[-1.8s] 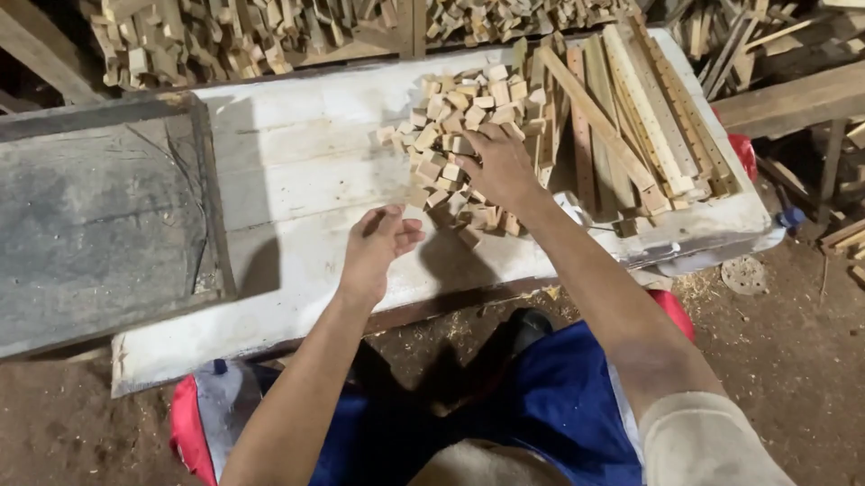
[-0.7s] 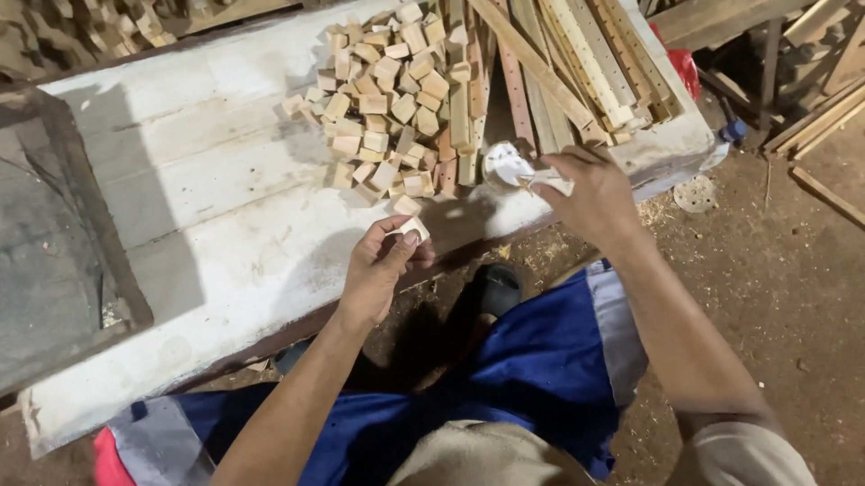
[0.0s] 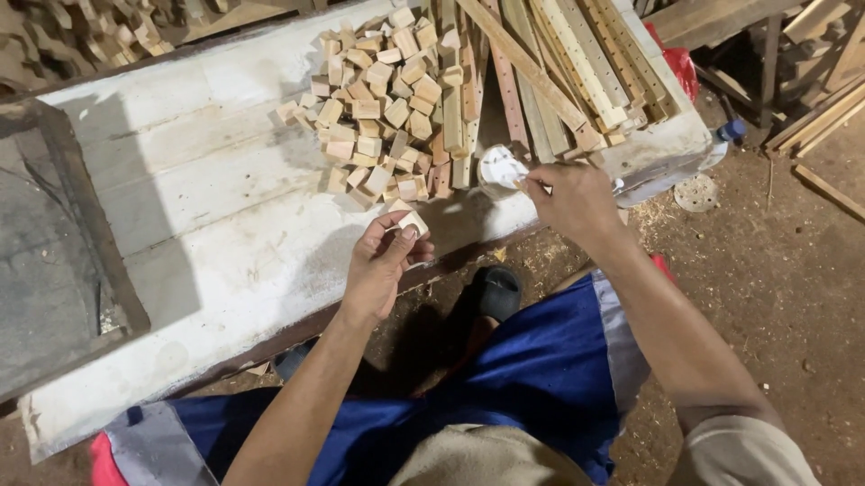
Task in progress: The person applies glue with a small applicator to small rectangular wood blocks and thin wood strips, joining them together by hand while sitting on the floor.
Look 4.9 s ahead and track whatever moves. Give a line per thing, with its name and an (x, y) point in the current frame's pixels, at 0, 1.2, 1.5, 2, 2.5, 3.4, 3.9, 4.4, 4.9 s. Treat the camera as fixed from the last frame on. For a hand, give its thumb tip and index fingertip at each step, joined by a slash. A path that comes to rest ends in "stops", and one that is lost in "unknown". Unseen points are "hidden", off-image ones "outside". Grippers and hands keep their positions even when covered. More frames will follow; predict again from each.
small wood block: (412, 225) (388, 242) (387, 241) (384, 241) (327, 238) (354, 226) (354, 226) hidden hidden
small wood block: hidden hidden hidden hidden hidden hidden hidden (358, 211) (365, 238)
thin glue applicator stick: (527, 180) (444, 241) (448, 241) (444, 239) (438, 211) (433, 170) (433, 165) (395, 213) (390, 235)
left hand: (411, 228)/(409, 214) (406, 237)/(424, 218) (406, 237)/(424, 218) (406, 240)/(424, 219) (357, 234)/(338, 209) (355, 152)/(324, 127) (350, 142)/(330, 127) (348, 227)/(351, 198) (345, 239)/(359, 224)
right hand: (531, 187)/(532, 186) (459, 239)/(458, 236) (455, 240)/(453, 233) (452, 245)/(449, 238) (448, 218)/(448, 220) (445, 178)/(445, 178) (447, 171)/(447, 175) (404, 216)/(403, 213) (398, 237)/(395, 235)

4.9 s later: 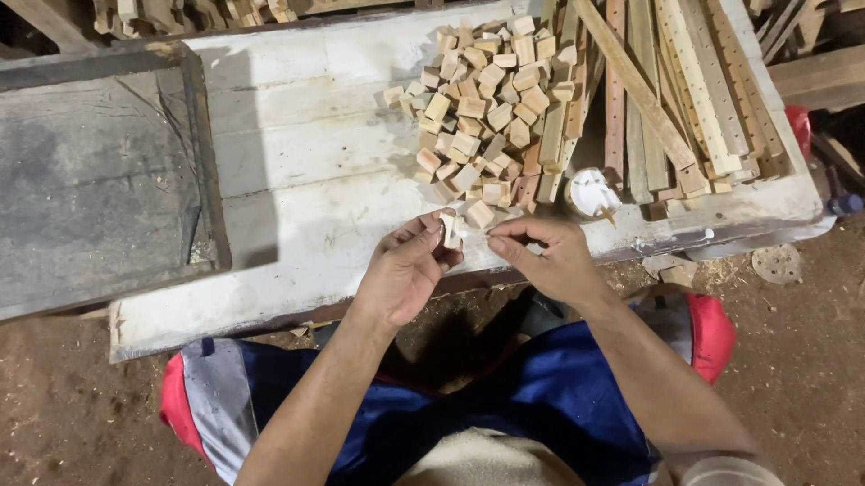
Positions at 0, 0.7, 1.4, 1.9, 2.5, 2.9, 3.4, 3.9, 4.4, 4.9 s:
small wood block: (451, 231) (455, 236) (477, 231) (479, 229) (462, 225) (456, 226) (451, 228) (424, 221) (432, 230) (462, 218)
thin glue applicator stick: (477, 234) (484, 238) (612, 202) (606, 210) stops
long tan wood strip: (638, 93) (638, 93) (638, 93) (636, 85) (576, 73) (570, 82) stops
long pale wood strip: (649, 101) (649, 101) (649, 101) (649, 101) (649, 101) (649, 101) (680, 98) (365, 265) (318, 285) (324, 287)
left hand: (434, 227)/(448, 216) (441, 232)/(455, 220) (467, 235)/(476, 218) (469, 235)/(477, 221) (452, 230)/(459, 216) (448, 233)/(455, 220) (445, 234)/(453, 220) (417, 228)/(417, 204) (412, 246)/(410, 231) (435, 254)/(407, 208)
right hand: (489, 237)/(486, 235) (490, 242)/(482, 238) (614, 216)/(620, 215) (649, 150)/(671, 134) (613, 151)/(605, 164) (614, 125)/(622, 132) (639, 129)/(643, 136) (464, 260)/(463, 245) (429, 250)/(441, 227) (452, 226)/(465, 207)

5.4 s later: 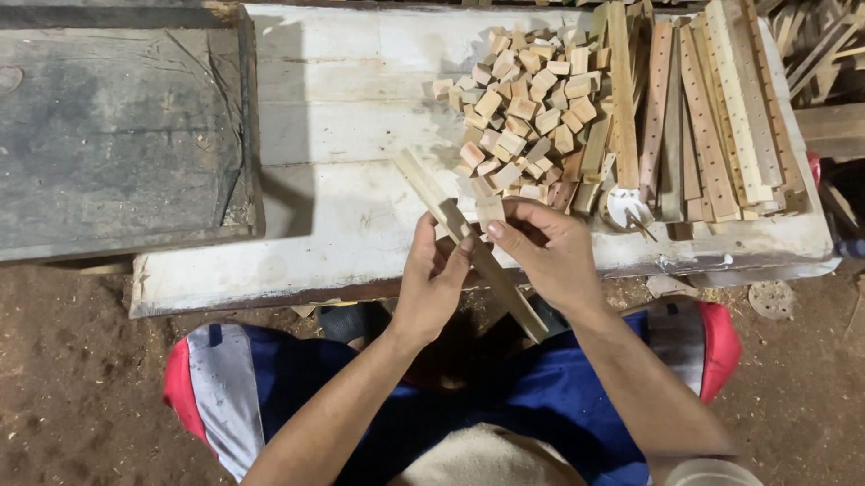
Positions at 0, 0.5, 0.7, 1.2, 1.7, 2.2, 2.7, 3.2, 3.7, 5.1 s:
small wood block: (491, 212) (467, 229) (466, 230) (457, 232) (460, 234) (472, 230) (463, 235) stops
long pale wood strip: (472, 244) (435, 254) (438, 251) (435, 240) (458, 235) (487, 227) (489, 233) (493, 232) (493, 232) (517, 234)
left hand: (465, 234)/(457, 202) (468, 240)/(454, 198) (463, 246)/(458, 206) (473, 240)/(460, 200) (477, 245)/(463, 206) (490, 245)/(468, 196) (478, 244)/(460, 202) (479, 243)/(463, 204) (482, 242)/(467, 206) (485, 251)/(472, 210)
right hand: (483, 222)/(487, 217) (463, 241)/(479, 228) (465, 240)/(483, 224) (463, 239)/(476, 229) (468, 248)/(480, 234) (476, 241)/(483, 233) (470, 243)/(479, 235) (475, 244)/(481, 235) (475, 245)/(480, 234) (476, 243)/(483, 241)

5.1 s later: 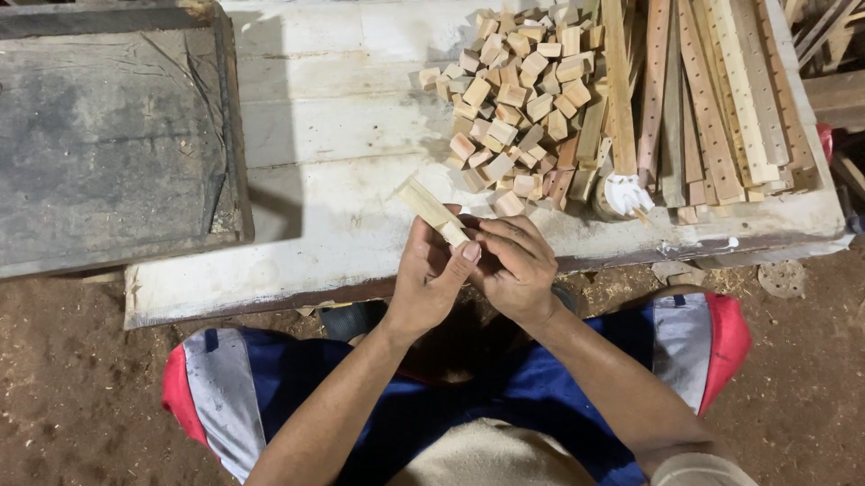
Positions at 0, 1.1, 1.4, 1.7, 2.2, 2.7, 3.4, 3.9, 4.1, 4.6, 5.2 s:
small wood block: (454, 235) (463, 229) (450, 226) (444, 221) (452, 227) (454, 229) (472, 233) (475, 233) (467, 235) (458, 244) (443, 263)
long pale wood strip: (473, 252) (479, 255) (482, 262) (477, 261) (477, 256) (477, 255) (495, 274) (497, 275) (495, 276) (488, 280) (491, 310)
left hand: (474, 248)/(460, 206) (450, 229)/(462, 193) (448, 235)/(451, 207) (442, 227)/(444, 202) (468, 237)/(462, 203) (466, 236)/(462, 202) (461, 234)/(468, 204) (448, 228)/(467, 203) (471, 238)/(473, 215) (477, 244)/(475, 222) (419, 222)/(436, 236)
right hand: (465, 240)/(472, 237) (463, 231)/(473, 226) (465, 250)/(467, 227) (466, 252)/(476, 227) (468, 234)/(471, 234) (458, 242)/(467, 230) (477, 238)/(473, 239) (477, 238)/(476, 236) (465, 248)/(475, 254) (460, 258)/(467, 260) (454, 263)/(459, 273)

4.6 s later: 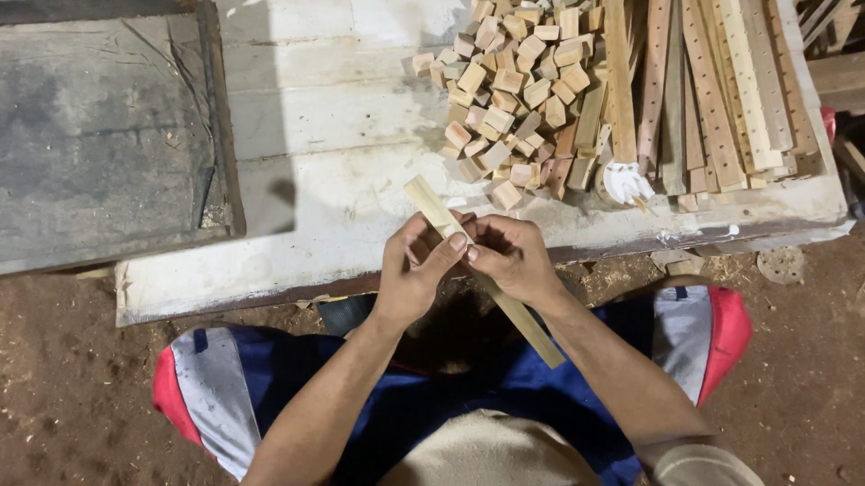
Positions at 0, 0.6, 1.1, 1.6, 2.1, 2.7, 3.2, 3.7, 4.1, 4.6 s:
small wood block: hidden (454, 203) (454, 203) (454, 203) (454, 203) (488, 194) (499, 230) (494, 268) (483, 271) (484, 272)
small wood block: (454, 235) (439, 255) (380, 232) (384, 322) (388, 350) (510, 328) (553, 344) hidden hidden hidden
long pale wood strip: (485, 271) (488, 302) (440, 260) (448, 307) (388, 266) (446, 269) (502, 293) stops
left hand: (473, 235)/(471, 212) (414, 213)/(432, 227) (300, 192)/(291, 213) (469, 317)/(453, 303) (393, 246)/(393, 244) (418, 242)/(415, 225) (485, 270)/(475, 243) (491, 282)/(483, 245) stops
right hand: (456, 249)/(464, 251) (451, 254)/(455, 264) (485, 286)/(481, 286) (474, 313)/(474, 310) (484, 223)/(488, 212) (485, 219)/(505, 201) (492, 249)/(506, 240) (494, 277)/(506, 264) (493, 277)/(503, 267) (504, 280)/(503, 272)

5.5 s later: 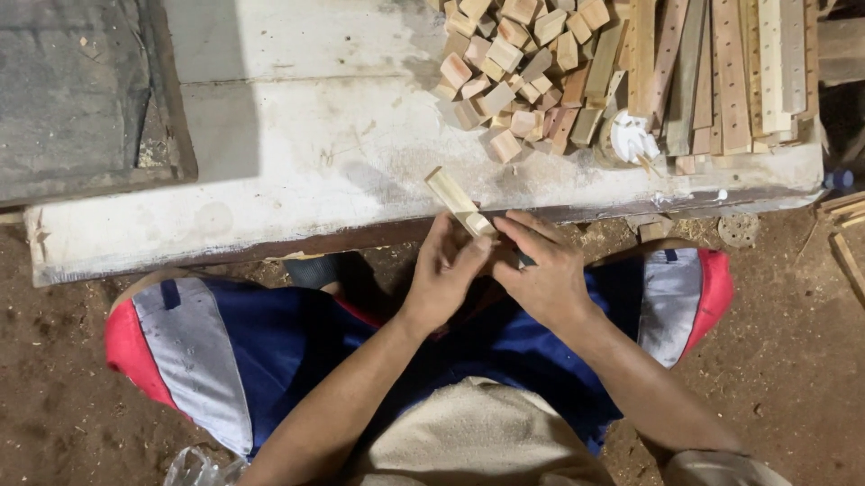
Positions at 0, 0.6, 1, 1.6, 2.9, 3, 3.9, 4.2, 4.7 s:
small wood block: (480, 225) (481, 228) (479, 228) (478, 227) (483, 223) (482, 223) (461, 91) (432, 92) (418, 117)
small wood block: hidden hidden hidden hidden hidden hidden (528, 265) (499, 267) (476, 270)
long pale wood strip: (496, 248) (501, 251) (499, 250) (498, 250) (502, 247) (502, 247) (490, 182) (468, 185) (448, 191)
left hand: (481, 234)/(479, 204) (494, 236)/(486, 202) (496, 235)/(488, 205) (492, 235)/(488, 210) (491, 233)/(487, 203) (493, 233)/(489, 202) (428, 91)/(445, 87) (416, 103)/(439, 79) (425, 102)/(421, 97)
right hand: (492, 239)/(497, 225) (493, 237)/(497, 227) (490, 234)/(496, 233) (486, 230)/(493, 234) (492, 228)/(497, 226) (490, 227)/(497, 227) (508, 172)/(497, 186) (472, 163)/(462, 175) (454, 157)/(458, 182)

